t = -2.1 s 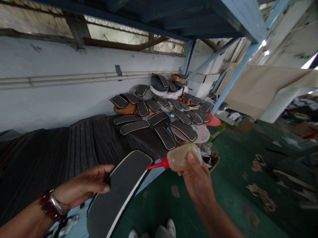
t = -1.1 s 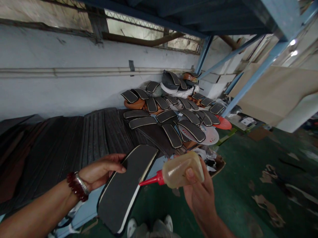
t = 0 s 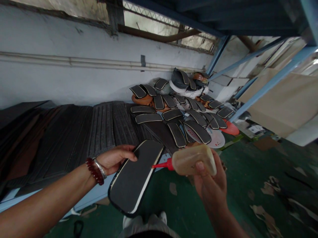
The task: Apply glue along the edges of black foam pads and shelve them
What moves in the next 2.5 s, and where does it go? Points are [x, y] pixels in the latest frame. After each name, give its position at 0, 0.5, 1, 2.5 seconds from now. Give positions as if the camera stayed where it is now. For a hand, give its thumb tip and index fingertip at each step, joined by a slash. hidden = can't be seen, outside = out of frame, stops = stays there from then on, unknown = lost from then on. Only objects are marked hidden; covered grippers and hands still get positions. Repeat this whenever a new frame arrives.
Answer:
glue squeeze bottle with red nozzle: [191, 161] [189, 174] [185, 192] [179, 170]
black foam pad with white edge: [136, 177] [137, 175] [135, 172] [147, 175]
left hand: [138, 162]/[143, 154] [138, 161]/[141, 154] [136, 159]/[138, 153] [144, 170]/[144, 162]
right hand: [199, 161]/[203, 148] [197, 179]/[201, 156] [193, 203]/[197, 170] [181, 175]/[187, 156]

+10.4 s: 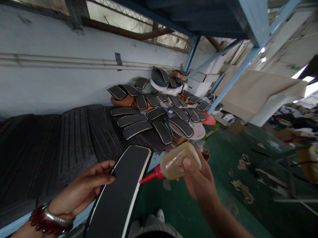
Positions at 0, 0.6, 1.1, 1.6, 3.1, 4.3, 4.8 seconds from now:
glue squeeze bottle with red nozzle: [178, 162] [172, 184] [172, 189] [190, 170] [170, 165] [175, 168] [170, 148]
black foam pad with white edge: [119, 193] [118, 195] [114, 184] [123, 170] [75, 149] [90, 155] [94, 198]
left hand: [121, 180]/[120, 167] [117, 176]/[117, 164] [109, 169]/[106, 160] [108, 169]/[106, 160] [75, 148]/[77, 144] [81, 153]/[88, 149] [79, 194]/[85, 189]
right hand: [186, 159]/[185, 148] [182, 186]/[182, 159] [184, 192]/[183, 163] [199, 172]/[201, 152] [174, 160]/[173, 158] [178, 165]/[179, 162] [179, 144]/[177, 139]

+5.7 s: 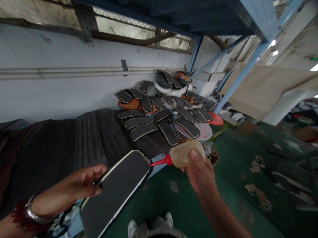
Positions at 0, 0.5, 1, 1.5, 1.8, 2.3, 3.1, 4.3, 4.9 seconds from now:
glue squeeze bottle with red nozzle: [185, 154] [181, 157] [174, 164] [169, 174] [167, 180] [168, 183] [158, 195] [166, 152] [167, 159]
black foam pad with white edge: [116, 192] [118, 192] [118, 193] [120, 192] [121, 189] [122, 186] [122, 178] [136, 178] [137, 177]
left hand: [105, 192]/[110, 185] [110, 188]/[114, 180] [112, 186]/[116, 177] [116, 182]/[119, 172] [118, 179]/[121, 168] [120, 175]/[121, 167] [120, 171]/[119, 165] [136, 175]/[132, 168] [136, 173]/[134, 166]
right hand: [192, 151]/[191, 148] [188, 154]/[187, 152] [181, 161]/[181, 158] [177, 171]/[178, 161] [176, 177]/[178, 163] [174, 188]/[181, 163] [165, 203]/[169, 173] [169, 153]/[175, 142] [169, 163]/[175, 147]

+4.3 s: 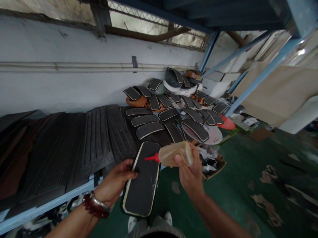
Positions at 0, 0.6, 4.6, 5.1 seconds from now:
glue squeeze bottle with red nozzle: [174, 155] [177, 164] hidden hidden
black foam pad with white edge: [142, 178] [143, 178] [133, 154] [133, 154]
right hand: [177, 156]/[185, 145] [179, 168]/[186, 151] unknown

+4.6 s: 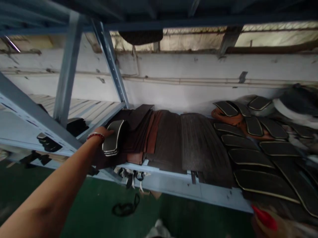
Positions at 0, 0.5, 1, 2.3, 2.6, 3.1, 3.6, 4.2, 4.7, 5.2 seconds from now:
black foam pad with white edge: [114, 135] [113, 135] [130, 133] [208, 223] [208, 219] [209, 219] [206, 218] [202, 212] [204, 202] [197, 197]

